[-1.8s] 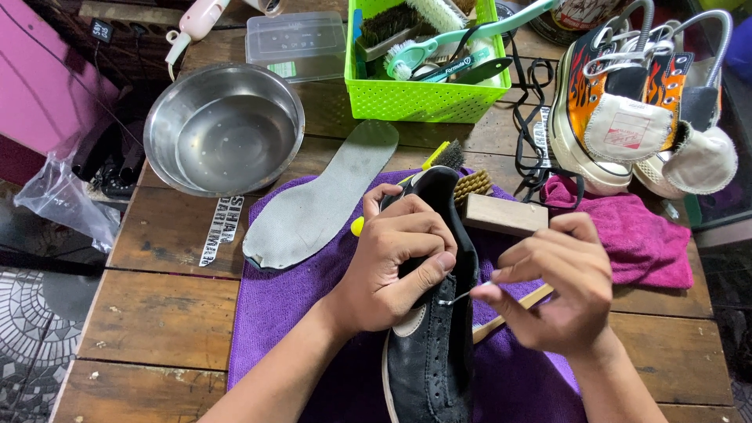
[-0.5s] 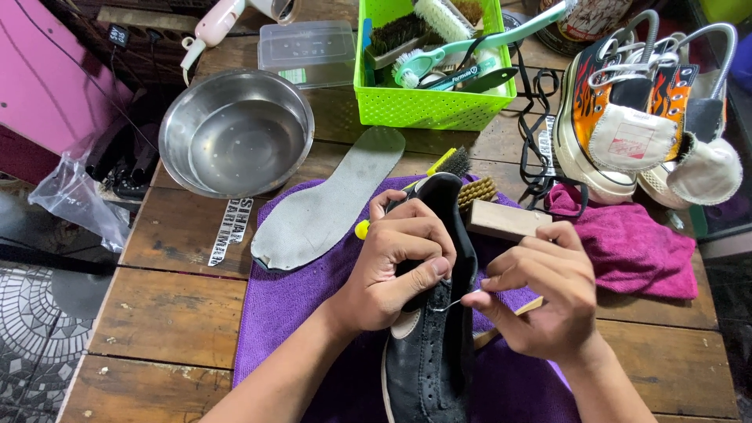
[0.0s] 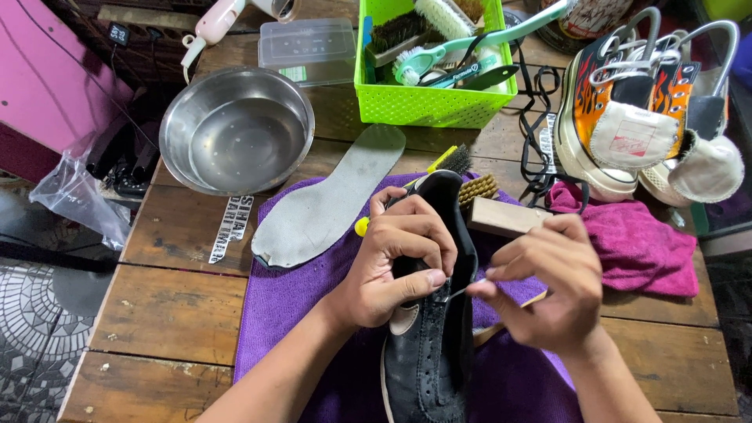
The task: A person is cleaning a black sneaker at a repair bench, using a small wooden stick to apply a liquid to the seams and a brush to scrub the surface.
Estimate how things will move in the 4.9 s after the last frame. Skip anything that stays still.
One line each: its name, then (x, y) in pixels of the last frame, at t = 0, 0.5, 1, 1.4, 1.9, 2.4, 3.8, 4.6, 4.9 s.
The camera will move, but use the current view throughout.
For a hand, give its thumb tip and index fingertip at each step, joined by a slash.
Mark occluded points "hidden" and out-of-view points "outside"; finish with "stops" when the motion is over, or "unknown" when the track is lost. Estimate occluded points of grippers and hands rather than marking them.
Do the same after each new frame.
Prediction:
thin hooked metal pick: (479, 283) (481, 283) (476, 299) (474, 292) (471, 290) (467, 294) (483, 276) (468, 301) (469, 300)
left hand: (448, 281)/(429, 291) (435, 276)/(431, 292) (428, 275)/(426, 293) (429, 274)/(427, 292) (431, 277)/(427, 292) (439, 277)/(434, 294) (417, 281)/(431, 293) stops
right hand: (464, 287)/(496, 288) (467, 283)/(502, 288) (459, 299)/(494, 299) (459, 292)/(493, 295) (457, 290)/(489, 293) (453, 292)/(486, 295) (471, 270)/(502, 283) (447, 303)/(481, 302) (449, 301)/(481, 299)

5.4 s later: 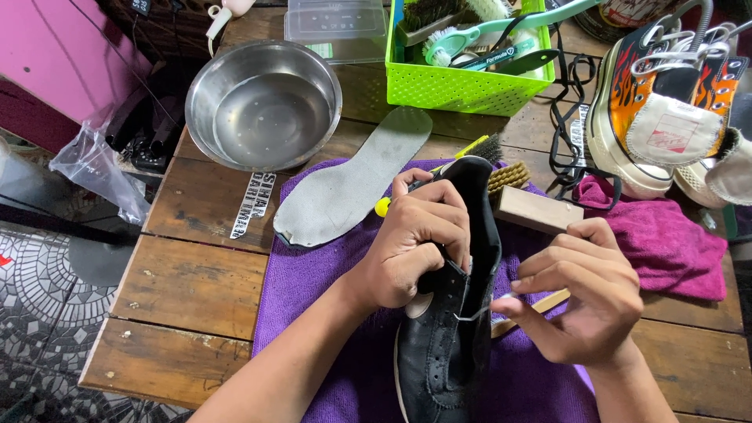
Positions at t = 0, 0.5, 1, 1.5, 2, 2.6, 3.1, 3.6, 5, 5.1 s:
black sneaker: (448, 298) (445, 298) (445, 298) (445, 298) (445, 297) (446, 303) (450, 311) (530, 287) (511, 237) (498, 252)
thin hooked metal pick: (503, 300) (497, 300) (486, 314) (478, 329) (485, 310) (582, 241) (561, 250) hidden (654, 267) (641, 271)
left hand: (442, 266)/(454, 279) (442, 261)/(450, 278) (442, 258)/(450, 277) (443, 258)/(449, 277) (443, 258)/(449, 277) (456, 261)/(445, 252) (482, 276)/(468, 255) (473, 268)/(471, 250) (458, 319)/(452, 302) (442, 317)/(437, 294)
right hand: (488, 302)/(520, 297) (478, 299)/(511, 302) (460, 316)/(499, 321) (453, 331)/(491, 331) (463, 308)/(506, 316) (580, 220)/(587, 232) (516, 255)/(572, 273) (603, 266)/(504, 228) (537, 337)/(587, 246) (532, 348)/(608, 296)

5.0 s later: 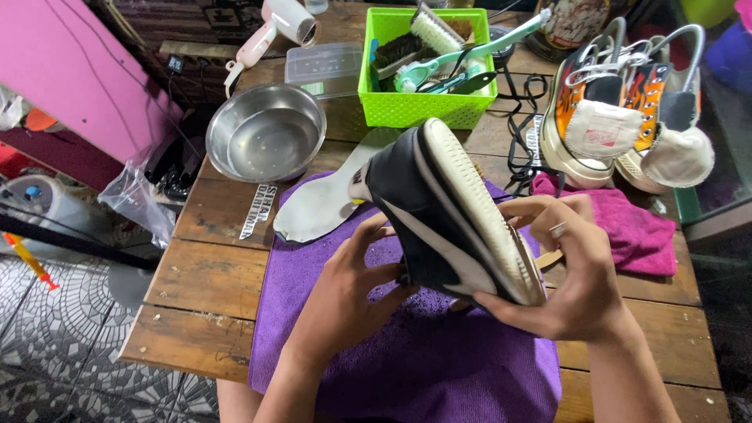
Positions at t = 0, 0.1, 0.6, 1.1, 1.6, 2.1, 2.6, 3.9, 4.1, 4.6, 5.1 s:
black sneaker: (452, 217) (446, 231) (454, 233) (451, 267) (446, 277) (395, 271) (385, 255) (411, 268) stops
thin hooked metal pick: (557, 230) (548, 234) (560, 217) (529, 217) (502, 216) (479, 216) (458, 260) (454, 272) (456, 267) (454, 263) (449, 265)
wooden block shoe brush: (478, 206) (478, 206) (478, 206) (478, 206) (478, 206) (469, 226) stops
left hand: (416, 288)/(412, 276) (408, 292)/(404, 273) (374, 286)/(372, 222) (399, 308)/(359, 185) (439, 254)/(433, 213) (433, 203)/(427, 222) (399, 218)/(417, 205) (434, 228)/(443, 216) (444, 230)/(444, 220) (436, 227)/(426, 259) (422, 202)/(441, 216)
right hand: (476, 297)/(508, 219) (472, 305)/(525, 256) (484, 302)/(542, 249) (517, 291)/(458, 224) (488, 272)/(441, 248) (469, 226)/(457, 256) (462, 255)/(469, 258) (443, 270)/(467, 276) (447, 263)/(469, 272) (444, 258)/(463, 268) (439, 264)/(458, 271)

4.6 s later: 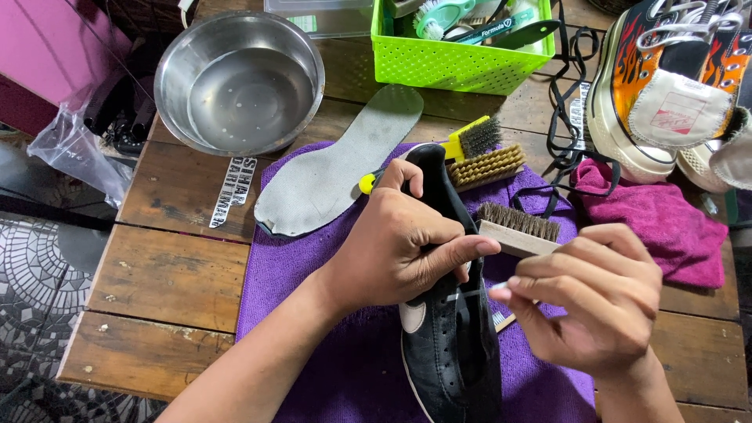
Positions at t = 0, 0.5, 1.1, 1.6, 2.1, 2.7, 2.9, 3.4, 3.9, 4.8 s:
thin hooked metal pick: (499, 287) (494, 291) (490, 292) (504, 284) (499, 287) (496, 277) (495, 277) (486, 281) (485, 278) (490, 269)
left hand: (490, 249)/(463, 281) (470, 211)/(489, 226) (465, 206)/(493, 213) (476, 219)/(495, 223) (473, 218)/(497, 222) (474, 220)/(496, 223) (475, 219)/(496, 220) (456, 215)/(485, 223) (459, 212)/(497, 196) (430, 258)/(429, 248)
right hand: (486, 281)/(510, 294) (481, 289)/(504, 297) (482, 287)/(499, 291) (495, 277)/(516, 290) (485, 278)/(509, 288) (485, 270)/(510, 280) (482, 270)/(508, 281) (475, 277)/(497, 285) (474, 275)/(498, 284) (484, 263)/(504, 270)

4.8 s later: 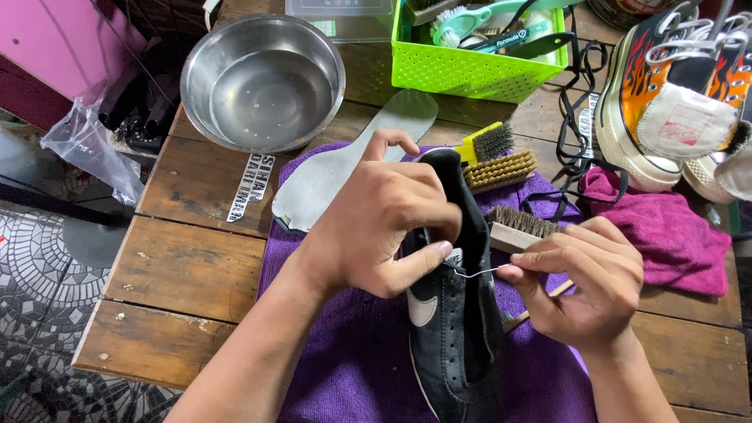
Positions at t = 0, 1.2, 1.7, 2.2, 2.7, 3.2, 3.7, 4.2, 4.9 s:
thin hooked metal pick: (504, 268) (516, 264) (512, 263) (512, 256) (512, 257) (512, 262) (508, 260) (510, 261) (508, 287)
left hand: (449, 254)/(447, 245) (461, 263)/(451, 257) (458, 265)/(452, 259) (458, 265)/(452, 259) (459, 264)/(450, 259) (455, 264)/(449, 259) (448, 265)/(445, 260) stops
right hand: (499, 262)/(518, 269) (513, 258)/(529, 265) (510, 256)/(528, 266) (508, 248)/(528, 259) (509, 249)/(527, 260) (510, 253)/(529, 264) (504, 252)/(526, 266) (506, 251)/(528, 267) (494, 280)/(520, 290)

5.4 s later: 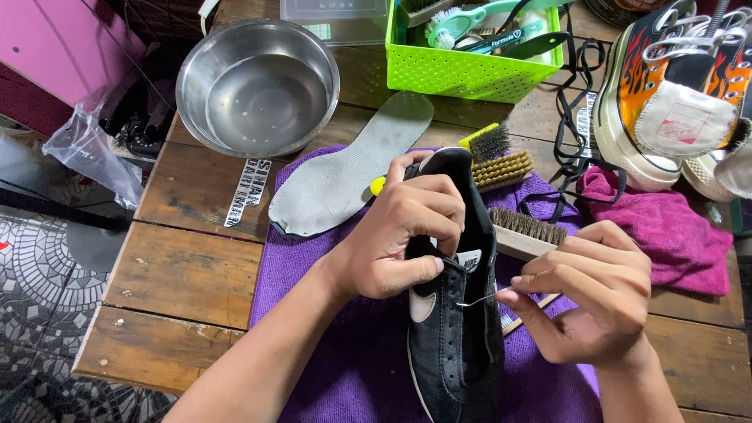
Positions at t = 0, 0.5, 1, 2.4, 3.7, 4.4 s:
thin hooked metal pick: (504, 290) (502, 289) (499, 290) (490, 291) (492, 313) (504, 323)
right hand: (493, 284)/(520, 295) (487, 284)/(514, 293) (486, 285)/(515, 292) (479, 286)/(503, 295) (476, 311)/(508, 320) (488, 324)/(519, 328)

